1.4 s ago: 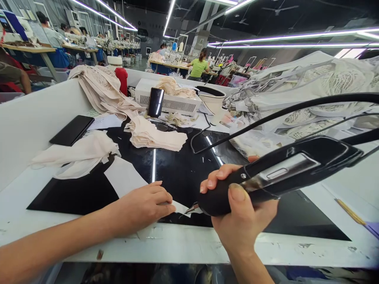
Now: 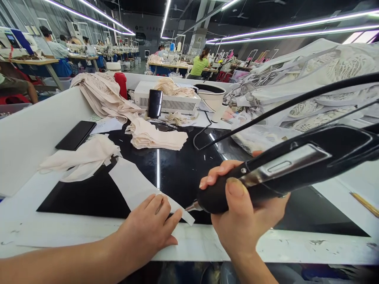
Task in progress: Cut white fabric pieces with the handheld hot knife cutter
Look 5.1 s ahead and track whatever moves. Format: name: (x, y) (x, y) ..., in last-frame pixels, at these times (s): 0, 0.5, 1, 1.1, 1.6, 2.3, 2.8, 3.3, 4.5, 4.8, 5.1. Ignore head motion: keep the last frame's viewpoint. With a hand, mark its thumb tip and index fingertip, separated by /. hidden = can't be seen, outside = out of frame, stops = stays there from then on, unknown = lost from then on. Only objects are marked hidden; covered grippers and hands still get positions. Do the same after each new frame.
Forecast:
black handheld hot knife cutter: (283, 168) (252, 163) (242, 161) (247, 164) (249, 160) (225, 152) (256, 150) (271, 169) (260, 169) stops
white fabric piece: (139, 188) (139, 189) (139, 189) (140, 187) (141, 188) (141, 186) (147, 187) (152, 194) (149, 192) (148, 189) (148, 189)
left hand: (176, 243)/(178, 210) (178, 244)/(180, 212) (173, 237)/(176, 212) (171, 234)/(173, 211) (168, 237)/(170, 213) (169, 236)/(170, 214) (140, 197)/(156, 197) (152, 198)/(155, 196) (170, 216)/(176, 214) (167, 215)/(175, 211) (166, 213)/(174, 212)
right hand: (223, 171)/(246, 169) (210, 165)/(230, 162) (198, 165)/(223, 161) (198, 168)/(224, 163) (199, 167)/(222, 160) (186, 159)/(207, 153) (208, 158)/(229, 154) (223, 173)/(238, 165) (217, 179)/(235, 164) (215, 179)/(234, 164) (211, 178)/(230, 169)

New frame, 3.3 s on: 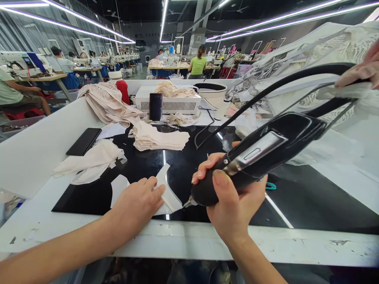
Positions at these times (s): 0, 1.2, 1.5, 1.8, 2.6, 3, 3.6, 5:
black handheld hot knife cutter: (256, 158) (244, 158) (247, 160) (247, 159) (230, 149) (229, 145) (228, 148) (228, 152)
white fabric piece: (155, 193) (152, 190) (150, 188) (151, 187) (152, 189) (152, 189) (153, 189) (159, 213)
left hand: (155, 197)/(159, 195) (173, 213)/(179, 211) (169, 211)/(177, 209) (168, 210)/(176, 209) (168, 209)/(178, 207) (168, 209)/(178, 208) (167, 210)/(178, 207) (160, 212)/(169, 197)
right hand: (211, 165)/(229, 158) (205, 170)/(225, 157) (203, 171)/(224, 156) (201, 170)/(221, 162) (193, 156)/(212, 150) (192, 152)/(211, 146) (193, 152)/(210, 150) (191, 162)/(210, 155)

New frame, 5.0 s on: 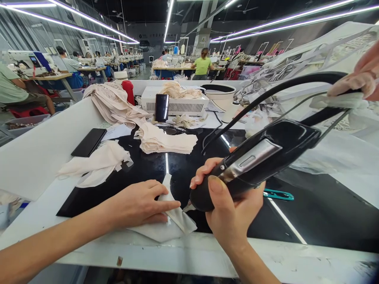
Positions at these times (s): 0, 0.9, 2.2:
black handheld hot knife cutter: (252, 163) (236, 154) (231, 152)
left hand: (167, 219)/(176, 204) (170, 230)/(179, 209) (162, 200)/(168, 202)
right hand: (208, 172)/(227, 164) (198, 161)/(216, 154) (190, 158)/(213, 149)

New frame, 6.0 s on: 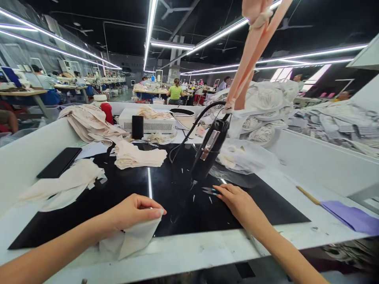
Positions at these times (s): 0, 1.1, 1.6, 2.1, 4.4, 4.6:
white fabric piece: (135, 237) (133, 243) (133, 245) (133, 248) (153, 249) (145, 251)
teal thread snips: (214, 192) (172, 225) (173, 227) (171, 228) (214, 197) (214, 197)
left hand: (167, 213)/(162, 217) (169, 226)/(170, 233) (168, 228)/(169, 234) (169, 229)/(170, 238) unknown
right hand: (216, 191)/(211, 190) (178, 224)/(166, 224) (180, 226)/(166, 224) (178, 226)/(165, 229) (146, 275)/(152, 252) (144, 265)/(154, 252)

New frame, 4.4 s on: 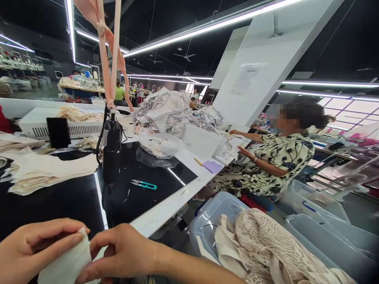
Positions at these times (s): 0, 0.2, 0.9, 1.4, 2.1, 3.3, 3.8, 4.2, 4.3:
white fabric piece: (66, 264) (50, 274) (41, 142) (50, 163) (55, 164) stops
right hand: outside/(84, 267) outside/(86, 266) (84, 146)/(89, 149) (81, 165)/(85, 158) (95, 191)/(84, 191) unknown

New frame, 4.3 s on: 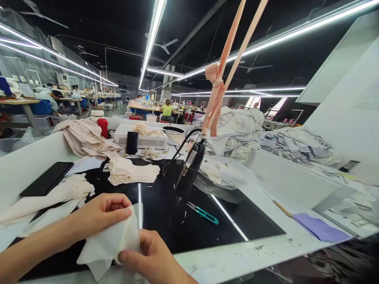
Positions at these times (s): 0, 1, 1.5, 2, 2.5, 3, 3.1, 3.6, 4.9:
black handheld hot knife cutter: (191, 169) (191, 169) (191, 169) (191, 169) (189, 164) (172, 163) stops
white fabric piece: (111, 241) (124, 238) (147, 232) (148, 237) (146, 240) (145, 246) (145, 246) (144, 246) (142, 243)
left hand: (137, 211)/(128, 218) (135, 208)/(132, 208) (142, 237)/(148, 241) (149, 234)/(152, 234) (155, 236)/(150, 242) (154, 243)/(153, 248) (155, 243)/(154, 249) (154, 241)/(152, 249) (160, 238)/(157, 228)
right hand: (115, 264)/(114, 257) (127, 253)/(141, 258) (156, 248)/(159, 255) (185, 213)/(187, 207) (177, 171)/(185, 165) (166, 168)/(172, 163) (166, 168)/(172, 163) (166, 171)/(172, 164) (165, 172)/(171, 164)

